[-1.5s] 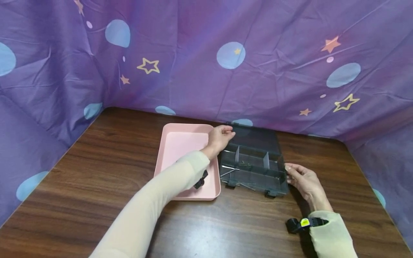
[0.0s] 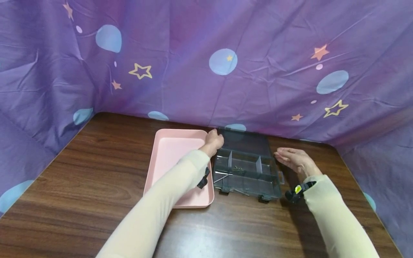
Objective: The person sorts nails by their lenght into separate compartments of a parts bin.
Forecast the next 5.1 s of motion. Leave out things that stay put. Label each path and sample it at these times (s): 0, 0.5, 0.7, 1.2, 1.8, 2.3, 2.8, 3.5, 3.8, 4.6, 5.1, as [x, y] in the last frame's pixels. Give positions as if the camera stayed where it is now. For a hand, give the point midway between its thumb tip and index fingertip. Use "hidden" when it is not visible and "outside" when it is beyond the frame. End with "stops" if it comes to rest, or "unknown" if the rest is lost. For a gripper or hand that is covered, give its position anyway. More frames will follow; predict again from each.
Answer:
dark translucent parts bin with hinged lid: [247, 163] [247, 164] [247, 164] [249, 162] [251, 160] [252, 158] [252, 160] [254, 170] [252, 174] stops
left hand: [223, 131] [224, 134] [224, 134] [226, 133] [228, 131] [230, 130] [230, 134] [229, 144] [227, 148] [227, 170] [228, 174]
right hand: [282, 150] [277, 152] [278, 152] [280, 150] [283, 149] [288, 150] [292, 151] [297, 163] [297, 168] [292, 177] [292, 178]

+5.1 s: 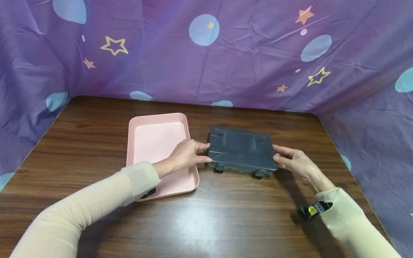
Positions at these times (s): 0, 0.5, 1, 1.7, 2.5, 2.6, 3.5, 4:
right hand: [277, 151] [277, 152] [276, 154] [274, 161] stops

